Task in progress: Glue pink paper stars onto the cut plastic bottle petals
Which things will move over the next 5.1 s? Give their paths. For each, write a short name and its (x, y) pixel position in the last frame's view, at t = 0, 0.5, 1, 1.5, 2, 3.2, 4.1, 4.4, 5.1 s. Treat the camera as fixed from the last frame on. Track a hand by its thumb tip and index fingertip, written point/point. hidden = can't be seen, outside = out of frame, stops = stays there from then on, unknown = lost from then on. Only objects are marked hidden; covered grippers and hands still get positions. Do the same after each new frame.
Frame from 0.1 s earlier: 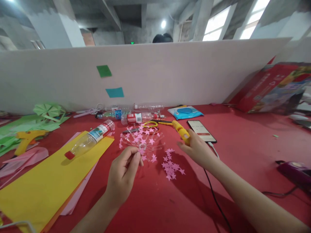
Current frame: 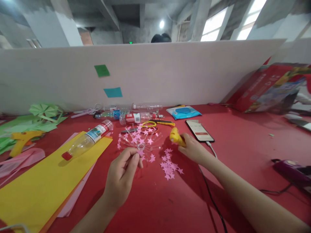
pink paper star: (140, 153) (152, 165) (158, 169) (155, 152) (155, 155) (154, 153) (154, 153) (154, 153) hidden
left hand: (138, 154)/(141, 161) (151, 165)/(148, 176) (151, 166)/(152, 178) (150, 153)/(151, 148) (151, 156)/(153, 153) (150, 153)/(150, 155) (145, 149)/(146, 152) (146, 149)/(146, 150) (138, 146)/(141, 147)
right hand: (181, 145)/(179, 142) (165, 162)/(161, 161) (164, 166)/(163, 172) (161, 151)/(159, 155) (160, 154)/(158, 159) (159, 153)/(155, 155) (160, 153)/(155, 156) (160, 152)/(156, 155) (165, 148)/(159, 150)

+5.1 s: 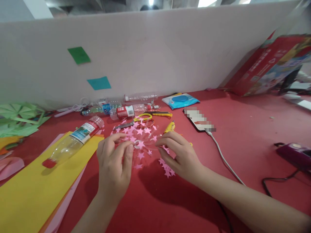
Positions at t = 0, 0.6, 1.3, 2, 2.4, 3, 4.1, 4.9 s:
yellow hot glue gun: (171, 129) (171, 129) (171, 129) (171, 129) (170, 136) (181, 121) (173, 161) (173, 162)
pink paper star: hidden hidden (162, 162) (156, 174) (147, 168) (128, 151) stops
left hand: (129, 147)/(134, 147) (118, 152)/(125, 156) (149, 177)/(154, 181) (156, 175)/(156, 197) (146, 171)/(149, 187) (125, 155)/(129, 160) (128, 155)/(131, 162) (128, 155)/(132, 162)
right hand: (162, 146)/(155, 148) (169, 153)/(169, 157) (164, 158)/(165, 163) (161, 172)/(160, 178) (173, 141)/(170, 139) (181, 136)/(172, 131) (163, 173)/(165, 174) (164, 176)/(169, 176)

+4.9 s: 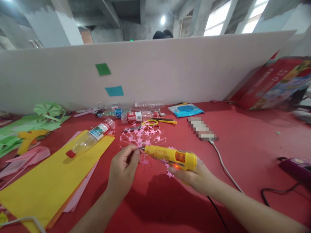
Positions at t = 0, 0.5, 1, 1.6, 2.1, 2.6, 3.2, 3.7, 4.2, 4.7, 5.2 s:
yellow hot glue gun: (175, 157) (175, 158) (179, 142) (182, 131) (175, 141) (175, 136) stops
pink paper star: (138, 148) (139, 149) (138, 148) (142, 150) (152, 160) (160, 166) (158, 154) (158, 156) (156, 156) stops
left hand: (138, 150)/(140, 157) (138, 150)/(139, 158) (138, 151)/(138, 158) (141, 152)/(143, 159) (151, 163)/(151, 173) (155, 166)/(154, 176) (154, 155)/(156, 152) (153, 156)/(156, 153) (152, 156)/(155, 157) stops

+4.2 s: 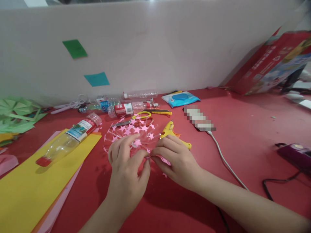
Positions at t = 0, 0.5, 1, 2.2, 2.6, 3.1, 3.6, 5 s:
left hand: (144, 157)/(147, 158) (143, 158)/(147, 159) (142, 158)/(147, 160) (140, 156)/(145, 158) (141, 154)/(146, 152) (134, 153)/(141, 145) (97, 136)/(100, 132) (108, 144)/(107, 146)
right hand: (155, 154)/(152, 159) (153, 156)/(150, 159) (152, 155)/(149, 158) (153, 155)/(146, 155) (152, 153)/(149, 155) (156, 153)/(150, 152) (158, 157)/(149, 151) (170, 159)/(172, 163)

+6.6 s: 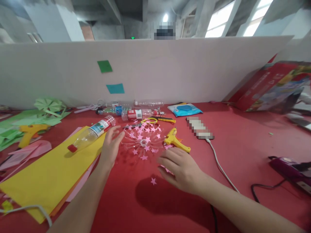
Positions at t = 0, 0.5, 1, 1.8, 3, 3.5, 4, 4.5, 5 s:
cut clear bottle flower with pink stars: (142, 139) (143, 139) (142, 139) (140, 137) (146, 137) (147, 138) (149, 140) (147, 140) (146, 143)
left hand: (123, 132)/(121, 128) (128, 133)/(126, 134) (128, 135)/(122, 135) unknown
right hand: (159, 165)/(157, 167) (152, 160)/(151, 163) (164, 150)/(158, 151) (150, 154)/(152, 157) (162, 150)/(157, 150) (161, 147)/(159, 149) (163, 146)/(160, 147) (163, 148)/(161, 148) (164, 150)/(161, 150)

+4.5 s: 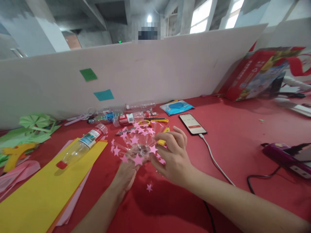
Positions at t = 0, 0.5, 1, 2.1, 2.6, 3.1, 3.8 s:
cut clear bottle flower with pink stars: (138, 146) (136, 149) (136, 149) (137, 153) (137, 152) (137, 150) (137, 150)

